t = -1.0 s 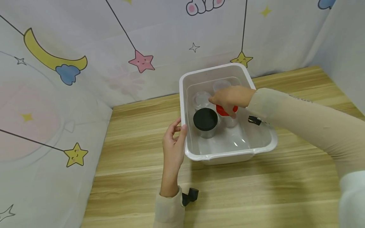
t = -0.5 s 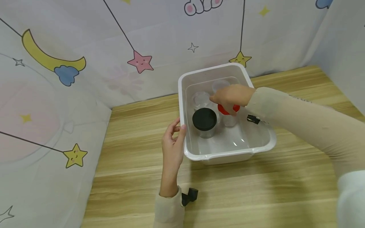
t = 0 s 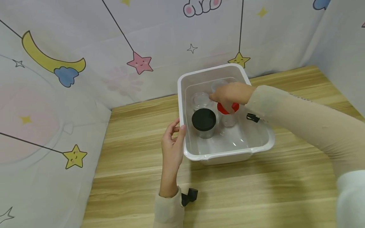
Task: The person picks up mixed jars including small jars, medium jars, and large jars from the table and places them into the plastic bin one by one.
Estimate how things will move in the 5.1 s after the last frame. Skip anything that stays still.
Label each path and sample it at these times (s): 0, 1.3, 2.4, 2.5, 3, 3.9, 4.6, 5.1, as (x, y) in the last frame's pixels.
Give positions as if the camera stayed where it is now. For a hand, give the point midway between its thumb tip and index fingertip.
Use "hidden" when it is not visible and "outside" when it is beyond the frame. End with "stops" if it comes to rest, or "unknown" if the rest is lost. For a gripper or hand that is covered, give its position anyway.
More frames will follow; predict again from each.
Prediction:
right hand: (219, 107) (221, 100) (230, 90) (232, 90) (239, 86) (267, 84) (290, 89) (297, 98)

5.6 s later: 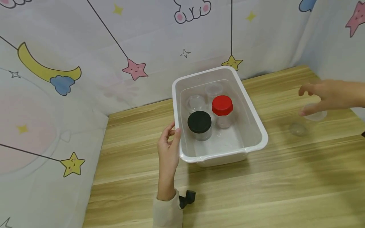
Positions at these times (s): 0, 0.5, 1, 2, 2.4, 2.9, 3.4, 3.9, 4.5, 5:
tall clear jar with translucent lid: (306, 120) (306, 120) (305, 120) (304, 120) (304, 120) (304, 120) (305, 119) (304, 116) (299, 110) (295, 103)
right hand: (295, 105) (296, 115) (296, 119) (296, 119) (296, 119) (296, 120) (297, 119) (296, 115) (290, 108) (286, 102)

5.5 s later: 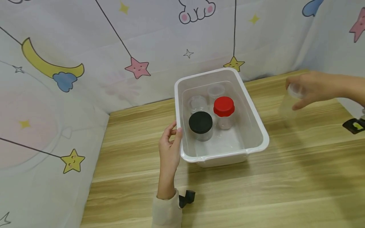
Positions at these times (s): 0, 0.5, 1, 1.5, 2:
tall clear jar with translucent lid: (293, 101) (288, 94) (285, 88) (286, 82) (282, 78)
right hand: (284, 101) (279, 95) (278, 88) (278, 84) (274, 80)

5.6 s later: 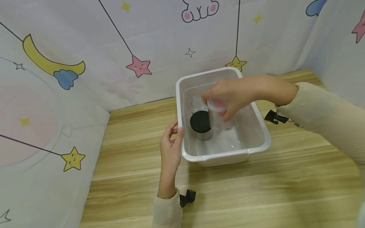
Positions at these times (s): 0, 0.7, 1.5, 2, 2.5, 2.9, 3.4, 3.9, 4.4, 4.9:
tall clear jar with translucent lid: (217, 117) (208, 126) (201, 136) (200, 139) (199, 141) (200, 142) (201, 144) stops
right hand: (213, 113) (204, 125) (196, 137) (193, 137) (192, 139) (194, 141) (194, 143) (195, 146) stops

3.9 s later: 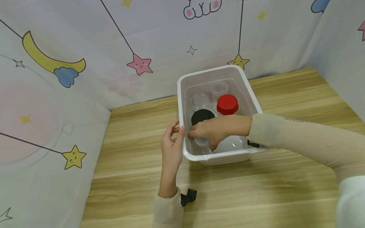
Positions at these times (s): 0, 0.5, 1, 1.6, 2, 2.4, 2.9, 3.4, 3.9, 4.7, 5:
right hand: (197, 145) (197, 146) (197, 146) (198, 146) (200, 147) (199, 147) (199, 147) (199, 146) (198, 145) (196, 141) (196, 135)

